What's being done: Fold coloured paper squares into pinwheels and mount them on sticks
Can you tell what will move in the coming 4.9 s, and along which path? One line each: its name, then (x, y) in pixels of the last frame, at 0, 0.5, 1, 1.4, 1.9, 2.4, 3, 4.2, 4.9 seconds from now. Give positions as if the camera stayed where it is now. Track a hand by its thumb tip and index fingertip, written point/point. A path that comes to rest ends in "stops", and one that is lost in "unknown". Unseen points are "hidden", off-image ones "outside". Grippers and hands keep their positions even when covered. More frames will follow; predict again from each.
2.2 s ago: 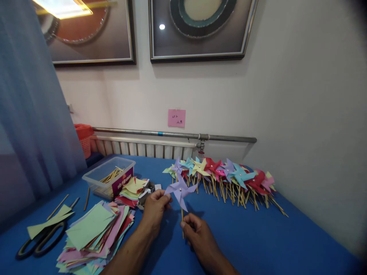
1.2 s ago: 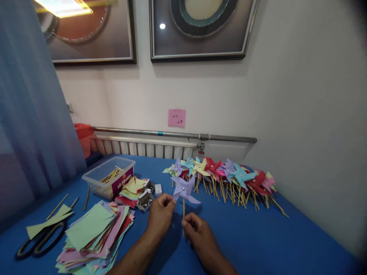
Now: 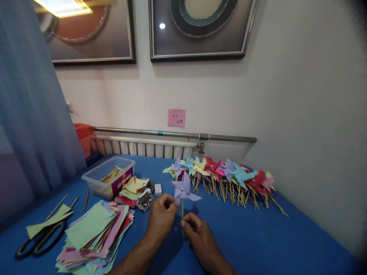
purple paper pinwheel head: (183, 190) (178, 191) (183, 190) (184, 190) (183, 190) (183, 191) (181, 191) (184, 189) (194, 189)
left hand: (176, 201)/(173, 207) (165, 188)/(163, 191) (183, 205)/(179, 212) (177, 201)/(173, 209) (168, 192)/(166, 192) (182, 205)/(178, 212) (168, 192)/(168, 198) (170, 194)/(170, 197) (181, 212)/(181, 218)

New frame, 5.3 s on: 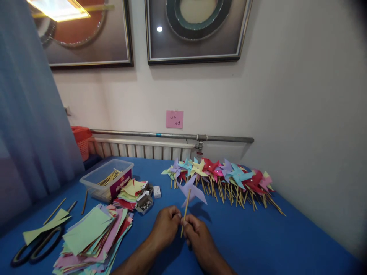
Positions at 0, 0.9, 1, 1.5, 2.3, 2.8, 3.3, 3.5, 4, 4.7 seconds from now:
purple paper pinwheel head: (191, 190) (191, 192) (190, 191) (190, 191) (185, 191) (186, 192) (184, 191) (182, 190) (182, 191) (179, 192)
thin wooden stick: (185, 213) (185, 215) (186, 213) (185, 214) (182, 216) (182, 217) (182, 216) (182, 215) (182, 215) (180, 220)
left hand: (180, 215)/(180, 221) (182, 216)/(182, 224) (182, 216)/(182, 224) (180, 216)/(182, 225) (177, 207)/(176, 213) (166, 195)/(168, 198) (167, 196)/(169, 203) (166, 195)/(168, 203) (169, 197)/(169, 205) (169, 196)/(167, 201)
right hand: (181, 220)/(184, 230) (182, 220)/(185, 231) (182, 220)/(185, 231) (182, 220)/(184, 231) (179, 225)/(180, 233) (180, 225)/(178, 231) (179, 221)/(184, 231) (179, 220)/(185, 230) (179, 221)/(184, 230) (178, 227)/(182, 234)

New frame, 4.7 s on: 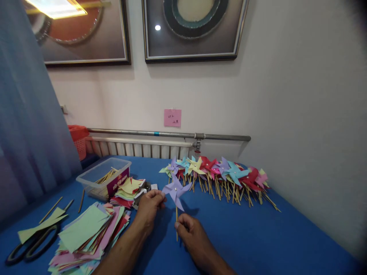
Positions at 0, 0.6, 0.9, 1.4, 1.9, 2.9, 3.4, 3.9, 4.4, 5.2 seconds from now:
purple paper pinwheel head: (176, 189) (180, 186) (179, 187) (178, 189) (182, 187) (188, 211) stops
thin wooden stick: (177, 216) (179, 214) (178, 212) (177, 214) (180, 212) (179, 210) (167, 195) (176, 208) (176, 213) (173, 203)
left hand: (166, 192)/(164, 198) (181, 203)/(177, 209) (176, 204)/(173, 209) (165, 193)/(164, 199) (171, 199)/(170, 200) (179, 204)/(177, 212) (172, 203)/(171, 204) (171, 217)/(176, 213) (176, 229)/(178, 222) (172, 207)/(173, 211)
right hand: (175, 222)/(179, 230) (177, 217)/(181, 227) (178, 219)/(181, 227) (175, 221)/(179, 229) (177, 215)/(182, 224) (177, 219)/(181, 227) (174, 226)/(175, 232) (174, 239)/(178, 245) (195, 219)/(190, 208) (194, 222)/(190, 195)

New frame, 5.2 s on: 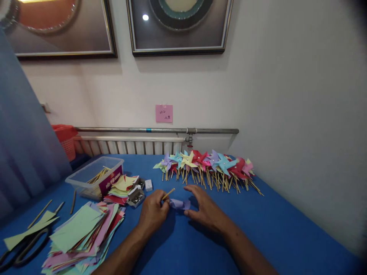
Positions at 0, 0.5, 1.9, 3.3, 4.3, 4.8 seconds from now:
thin wooden stick: (166, 196) (155, 189) (156, 189) (170, 202) (173, 205) (172, 205)
left hand: (166, 200)/(167, 203) (163, 196)/(162, 198) (165, 194)/(163, 198) (170, 203)/(170, 212) stops
right hand: (186, 211)/(182, 188) (178, 216)/(174, 195) (174, 205)/(173, 201) (180, 199)/(180, 194) stops

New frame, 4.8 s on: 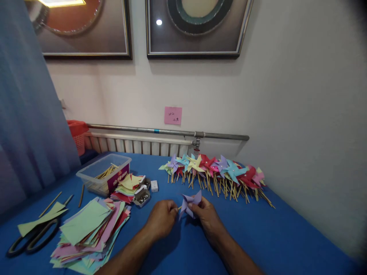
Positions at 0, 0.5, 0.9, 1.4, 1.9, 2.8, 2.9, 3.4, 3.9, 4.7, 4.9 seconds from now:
purple paper pinwheel head: (189, 205) (190, 205) (190, 205) (191, 205) (190, 204) (189, 204) (189, 204) (190, 204) (191, 204) (174, 179) (174, 179)
thin wooden stick: (178, 209) (179, 209) (179, 209) (179, 209) (179, 210) (180, 211) (179, 211) (180, 211) (182, 216) (175, 207) (175, 207)
left hand: (176, 208)/(177, 217) (178, 209)/(178, 215) (177, 209)/(177, 217) (176, 209)/(177, 217) (177, 210)/(177, 217) (177, 210)/(178, 218) (177, 209)/(178, 217) (178, 210)/(178, 218) (179, 219)/(179, 225) (178, 196)/(174, 201) (178, 196)/(175, 202)
right hand: (187, 202)/(189, 199) (187, 203)/(188, 199) (187, 203)/(189, 199) (188, 203)/(189, 199) (187, 203)/(189, 201) (188, 203)/(187, 198) (188, 203)/(187, 198) (188, 202)/(187, 197) (189, 203)/(187, 197) (177, 219)/(178, 224) (177, 219)/(179, 223)

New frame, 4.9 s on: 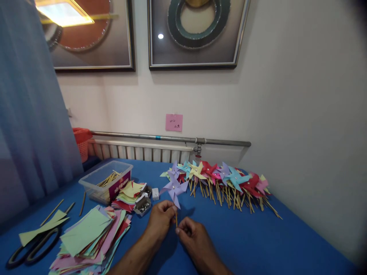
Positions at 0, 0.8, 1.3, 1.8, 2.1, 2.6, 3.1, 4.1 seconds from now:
purple paper pinwheel head: (175, 187) (183, 188) (182, 186) (182, 182) (201, 175) (214, 171) (211, 172) (210, 174)
thin wooden stick: (176, 216) (181, 207) (181, 206) (182, 206) (201, 196) (215, 190) (213, 192) (212, 191)
left hand: (179, 205)/(176, 211) (183, 213)/(181, 216) (184, 216)/(180, 218) (184, 213)/(180, 215) (185, 219)/(182, 222) (187, 226)/(184, 230) (185, 226)/(183, 232) (182, 222)/(181, 229)
right hand: (179, 229)/(180, 234) (183, 228)/(182, 233) (181, 227)/(181, 233) (182, 221)/(184, 228) (201, 205)/(200, 211) (215, 197)/(214, 202) (215, 197)/(214, 201) (211, 194)/(210, 202)

